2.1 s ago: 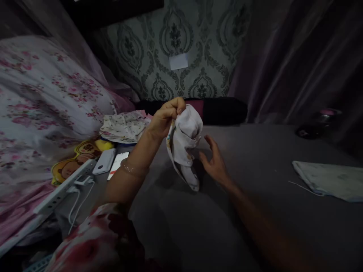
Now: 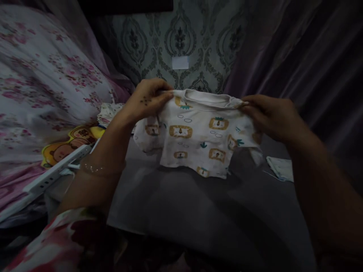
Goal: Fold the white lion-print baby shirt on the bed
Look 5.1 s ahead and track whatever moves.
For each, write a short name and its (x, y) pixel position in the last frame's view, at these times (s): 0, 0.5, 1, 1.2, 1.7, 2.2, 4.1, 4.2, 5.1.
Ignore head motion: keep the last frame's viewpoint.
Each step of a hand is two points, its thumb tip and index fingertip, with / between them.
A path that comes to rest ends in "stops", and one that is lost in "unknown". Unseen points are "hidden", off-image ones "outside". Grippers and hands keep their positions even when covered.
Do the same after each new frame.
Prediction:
white lion-print baby shirt: (199, 134) (203, 125) (205, 129) (204, 126) (209, 142) (211, 122) (210, 129) (209, 129) (212, 135)
left hand: (161, 94)/(163, 95) (180, 98)/(179, 100) (184, 97)/(183, 99) (182, 92)/(183, 94) (189, 102)/(185, 105) (190, 97)/(188, 100) (196, 98)/(192, 102) (193, 99)/(192, 102) (167, 109)/(171, 97)
right hand: (242, 108)/(236, 104) (238, 107)/(236, 108) (234, 107)/(235, 111) (238, 99)/(238, 102) (233, 111)/(236, 115) (246, 111)/(243, 115) (242, 101)/(241, 105) (240, 101)/(239, 104) (269, 115)/(267, 114)

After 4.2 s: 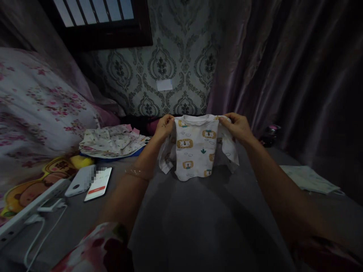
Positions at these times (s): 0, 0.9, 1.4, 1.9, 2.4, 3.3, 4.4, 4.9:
white lion-print baby shirt: (196, 147) (191, 163) (187, 193) (189, 191) (188, 177) (191, 177) (186, 177) (186, 177)
left hand: (177, 119)/(177, 121) (143, 139)/(147, 126) (165, 144)/(165, 145) (170, 156)/(171, 154) (172, 149)/(173, 148) (190, 154)/(190, 152) (209, 164)/(210, 158) (211, 165)/(211, 159)
right hand: (220, 118)/(220, 120) (243, 136)/(242, 134) (211, 147)/(212, 150) (205, 160)/(208, 161) (202, 152)/(205, 153) (223, 160)/(225, 161) (248, 178)/(240, 173) (249, 176)/(252, 176)

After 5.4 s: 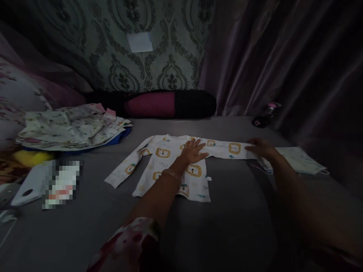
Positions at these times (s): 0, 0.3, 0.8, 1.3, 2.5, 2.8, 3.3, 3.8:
right hand: (246, 147)/(247, 142) (246, 149)/(245, 144) (200, 138)/(197, 138) (195, 142)/(195, 141) (156, 139)/(153, 137) (152, 143)/(152, 138) (148, 144)/(151, 138) (206, 169)/(209, 179)

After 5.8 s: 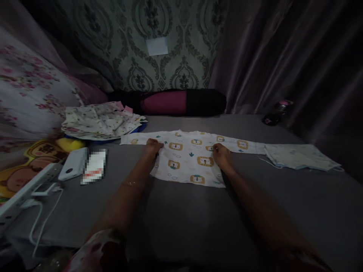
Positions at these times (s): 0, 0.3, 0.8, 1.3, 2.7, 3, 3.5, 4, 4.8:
left hand: (162, 145)/(159, 140) (161, 146)/(161, 142) (162, 160)/(156, 153) (166, 158)/(163, 152) (196, 154)/(183, 146) (186, 149)/(176, 143) (185, 149)/(173, 143) (192, 153)/(188, 144) (198, 158)/(196, 151)
right hand: (215, 149)/(212, 148) (214, 154)/(214, 150) (193, 160)/(196, 150) (197, 174)/(194, 165) (199, 131)/(197, 130) (181, 131)/(179, 131) (182, 131)/(179, 130) (210, 133)/(210, 129) (224, 142)/(226, 138)

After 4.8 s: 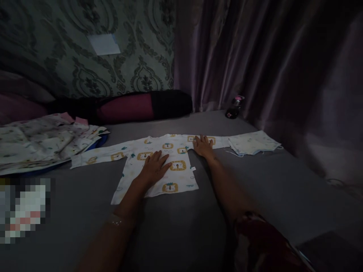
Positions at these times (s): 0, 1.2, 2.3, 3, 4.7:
left hand: (170, 164)/(168, 155) (184, 145)/(184, 140) (188, 147)/(185, 138) (189, 151)/(186, 139) unknown
right hand: (194, 141)/(196, 137) (220, 141)/(223, 137) (213, 123)/(215, 122) (195, 121)/(197, 118) (148, 149)/(149, 139)

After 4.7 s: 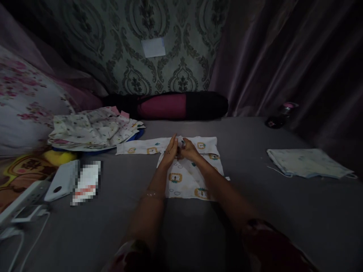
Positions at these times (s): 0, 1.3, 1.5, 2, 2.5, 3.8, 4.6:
right hand: (180, 149)/(181, 140) (194, 147)/(203, 141) (200, 147)/(205, 141) (216, 149)/(216, 150) (212, 152)/(212, 145) (205, 145)/(211, 139) (195, 147)/(194, 140)

